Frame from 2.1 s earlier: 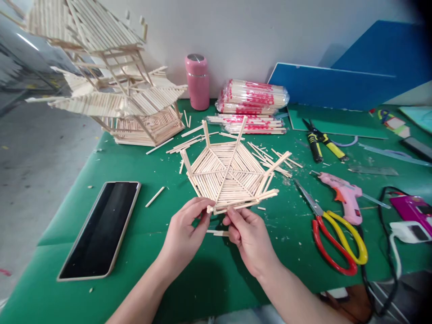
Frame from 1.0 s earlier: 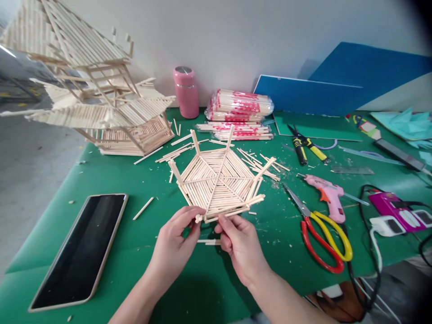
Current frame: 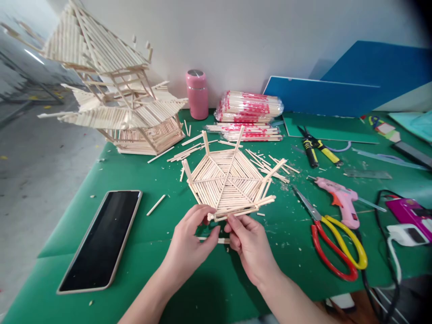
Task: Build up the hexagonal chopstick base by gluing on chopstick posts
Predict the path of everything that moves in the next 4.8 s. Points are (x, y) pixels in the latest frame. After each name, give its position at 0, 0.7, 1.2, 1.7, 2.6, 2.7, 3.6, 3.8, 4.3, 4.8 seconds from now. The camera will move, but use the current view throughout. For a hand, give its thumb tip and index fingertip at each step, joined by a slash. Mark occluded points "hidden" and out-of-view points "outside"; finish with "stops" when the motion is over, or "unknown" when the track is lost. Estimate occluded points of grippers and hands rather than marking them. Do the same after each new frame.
left hand: (214, 225)/(217, 215) (218, 223)/(218, 214) (218, 219)/(219, 211) stops

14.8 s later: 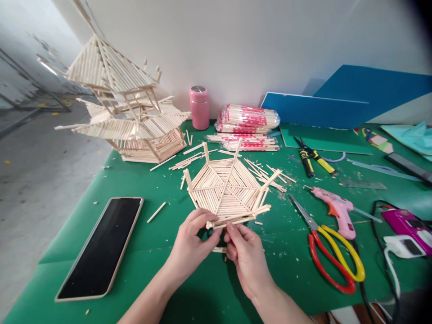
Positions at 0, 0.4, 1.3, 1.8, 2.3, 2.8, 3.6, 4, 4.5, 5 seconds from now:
hexagonal chopstick base with posts: (227, 189) (226, 189) (227, 188) (227, 189) (227, 188) (227, 189) (227, 189) (227, 189) (227, 190) (232, 203)
left hand: (218, 227)/(221, 224) (218, 227)/(220, 224) (219, 227)/(222, 225) (218, 226)/(221, 224) (219, 226)/(222, 225) (220, 229)/(221, 218) (220, 226)/(222, 222) (220, 226)/(222, 222) (223, 232)/(221, 214) (188, 242)/(187, 240)
right hand: (230, 223)/(228, 237) (230, 223)/(228, 238) (230, 223)/(229, 238) (230, 223)/(230, 238) (231, 223)/(230, 238) (230, 223)/(230, 239) (230, 223)/(229, 238) (230, 223)/(229, 238) (235, 232)/(230, 238) (316, 244)/(311, 264)

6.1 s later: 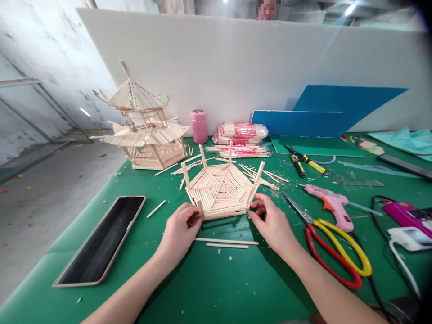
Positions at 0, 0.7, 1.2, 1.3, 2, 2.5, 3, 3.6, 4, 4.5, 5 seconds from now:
long wooden chopstick: (220, 241) (220, 241) (211, 241) (212, 242) (211, 241) (210, 241) (210, 240) (211, 239) (210, 240) (215, 232) (230, 253)
tiny chopstick piece: (253, 218) (253, 218) (253, 218) (253, 218) (252, 217) (251, 215) (252, 214) (256, 209) stops
left hand: (203, 217)/(202, 225) (193, 218)/(193, 220) (222, 241)/(226, 243) (228, 241)/(230, 245) (230, 237)/(230, 246) (230, 236)/(230, 245) (231, 236)/(231, 245) (231, 236)/(231, 244) (230, 235)/(230, 244) (228, 236)/(231, 238) (235, 247)/(239, 251)
right hand: (253, 213)/(252, 198) (263, 214)/(269, 228) (247, 240)/(242, 240) (246, 241)/(241, 242) (260, 216)/(253, 213) (256, 216)/(252, 218) (256, 215)/(252, 218) (246, 238)/(243, 241) (246, 240)/(242, 243) (262, 231)/(259, 232) (266, 211)/(261, 210)

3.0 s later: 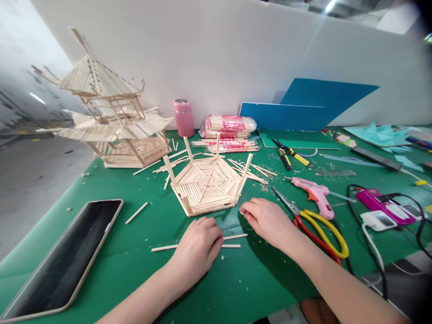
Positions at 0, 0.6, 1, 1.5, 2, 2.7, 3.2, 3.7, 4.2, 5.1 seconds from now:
long wooden chopstick: (200, 242) (200, 241) (200, 242) (205, 234) (222, 255) (215, 247) (198, 242) (229, 228) stops
left hand: (222, 236)/(222, 245) (222, 236)/(222, 244) (222, 236)/(221, 244) (219, 238)/(222, 238) (227, 249)/(231, 252) (225, 239)/(219, 242) (221, 234)/(215, 234) (231, 220)/(227, 218) (232, 208)/(229, 203) (231, 204)/(229, 207)
right hand: (247, 212)/(243, 216) (238, 238)/(235, 240) (237, 239)/(234, 242) (254, 229)/(251, 230) (257, 208)/(252, 207) (252, 207)/(253, 210) (251, 214)/(251, 217) (245, 210)/(243, 211) (242, 208)/(240, 210) (240, 209)/(238, 210)

